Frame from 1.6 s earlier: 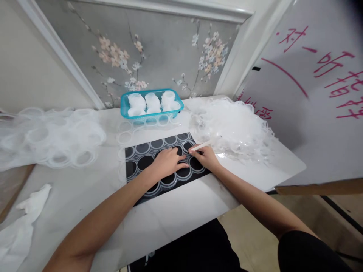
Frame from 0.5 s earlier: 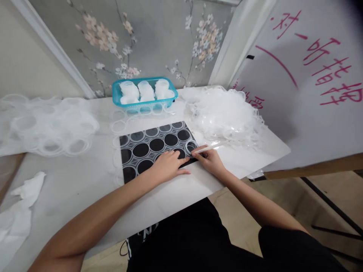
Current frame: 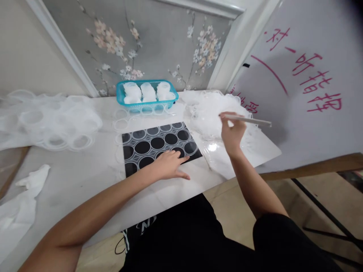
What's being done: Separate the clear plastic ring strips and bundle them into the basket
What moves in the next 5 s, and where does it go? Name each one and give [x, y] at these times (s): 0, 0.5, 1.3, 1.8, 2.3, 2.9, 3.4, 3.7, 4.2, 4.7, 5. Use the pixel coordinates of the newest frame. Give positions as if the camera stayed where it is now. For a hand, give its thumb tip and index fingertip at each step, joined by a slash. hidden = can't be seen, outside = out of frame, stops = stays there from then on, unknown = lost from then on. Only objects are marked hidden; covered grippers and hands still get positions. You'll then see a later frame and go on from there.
white craft knife: [247, 119] [193, 152] [218, 118] [178, 156] [182, 125] [161, 157] [150, 156] [142, 156] [142, 158] [144, 165] [146, 103]
bundle of clear plastic rings: [183, 150] [176, 155] [168, 157] [162, 159] [171, 136] [145, 166] [135, 166] [129, 166] [128, 172] [125, 173] [131, 114]
left hand: [191, 178]/[189, 156] [179, 182]/[178, 164] [179, 186]/[176, 162] [165, 188]/[162, 168] [167, 191]/[164, 168] [158, 201]/[152, 174] [157, 199]/[152, 176] [155, 202]/[143, 176] [154, 203]/[136, 180] [152, 198]/[136, 193] [146, 196]/[134, 188]
right hand: [224, 115]/[217, 116] [180, 158]/[178, 159] [201, 116]/[195, 117] [167, 163]/[165, 164] [177, 130]/[172, 131] [151, 170]/[149, 171] unknown

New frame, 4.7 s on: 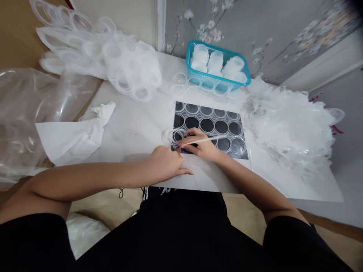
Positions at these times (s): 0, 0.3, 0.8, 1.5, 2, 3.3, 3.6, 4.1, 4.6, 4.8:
white craft knife: [202, 140] [249, 71] outside outside outside hidden [310, 95] stops
bundle of clear plastic rings: [174, 138] [207, 79] [260, 104] [276, 87] [257, 89] [258, 101] [289, 97] [300, 111] [268, 124] [276, 115]
left hand: [193, 172]/[174, 160] [187, 168]/[174, 155] [253, 98]/[230, 114] [281, 75]/[245, 100] [271, 70]/[247, 88] [282, 77]/[274, 94] [301, 107]/[276, 130] [325, 119]/[263, 143] [293, 126]/[266, 140] [288, 130]/[261, 139]
right hand: [182, 148]/[178, 149] [208, 87]/[201, 90] [267, 83]/[255, 89] [295, 72]/[279, 77] [277, 96]/[263, 97] [239, 126]/[222, 130] [281, 104]/[274, 73] [268, 120]/[269, 78] [235, 136]/[255, 83] [245, 126]/[261, 80]

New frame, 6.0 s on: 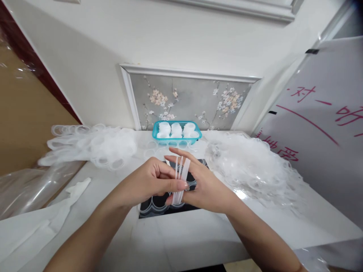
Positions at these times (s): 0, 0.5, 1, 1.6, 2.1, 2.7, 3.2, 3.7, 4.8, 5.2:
bundle of clear plastic rings: [181, 180] [188, 170] [181, 180] [181, 179] [181, 178] [182, 178] [180, 179] [179, 180] [182, 173] [189, 176]
left hand: [187, 186]/[177, 202] [187, 193]/[164, 203] [174, 175]/[180, 181] [177, 174]/[179, 184] [174, 176]/[175, 182] [183, 176]/[181, 185] [179, 179]/[180, 184] [183, 179]/[185, 187] [184, 190]/[175, 201] [183, 198]/[170, 208]
right hand: [171, 198]/[163, 162] [181, 163]/[178, 148] [165, 205]/[165, 150] [165, 205]/[166, 148] [165, 201]/[165, 149] [165, 205]/[166, 149] [164, 202]/[164, 150] [164, 205]/[164, 151] [176, 171]/[169, 156] [172, 176]/[168, 152]

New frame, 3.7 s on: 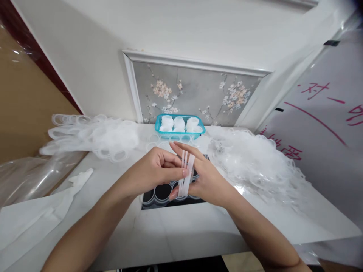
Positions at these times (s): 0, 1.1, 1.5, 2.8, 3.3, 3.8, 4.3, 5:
bundle of clear plastic rings: [186, 174] [188, 167] [196, 170] [196, 170] [196, 186] [198, 181] stops
left hand: [191, 173]/[191, 181] [191, 184]/[181, 194] [189, 192]/[176, 201] [187, 199]/[167, 208] [185, 184]/[183, 189] [197, 187]/[199, 185] [197, 177]/[193, 193] [194, 166]/[188, 192]
right hand: [169, 198]/[171, 143] [181, 164]/[174, 149] [179, 169]/[174, 145] [185, 169]/[183, 145] [182, 221]/[168, 160] [178, 215]/[176, 162] [178, 211]/[175, 148] [177, 215]/[174, 147]

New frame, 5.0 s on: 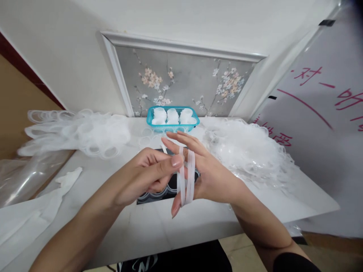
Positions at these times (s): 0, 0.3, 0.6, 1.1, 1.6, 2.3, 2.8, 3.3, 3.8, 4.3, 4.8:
bundle of clear plastic rings: [187, 175] [186, 174] [182, 159] [182, 147] [162, 110] [155, 122] [155, 114] [158, 121] [159, 124] [158, 121] [158, 121]
left hand: [184, 159]/[179, 186] [177, 157]/[159, 194] [190, 171]/[176, 188] [176, 157]/[174, 159] [159, 146]/[157, 130] [144, 144]/[145, 134] [148, 123]/[147, 124] [154, 121]/[153, 118] [156, 121]/[155, 120] [157, 121]/[154, 118] [156, 187]/[151, 190]
right hand: [168, 210]/[161, 139] [168, 209]/[161, 138] [167, 178]/[160, 139] [182, 134]/[174, 133] [158, 110]/[155, 106] [158, 122]/[155, 124] [157, 117]/[154, 119] [159, 121]/[160, 119] [157, 124]/[159, 121] [163, 141]/[171, 141] [165, 160]/[169, 160]

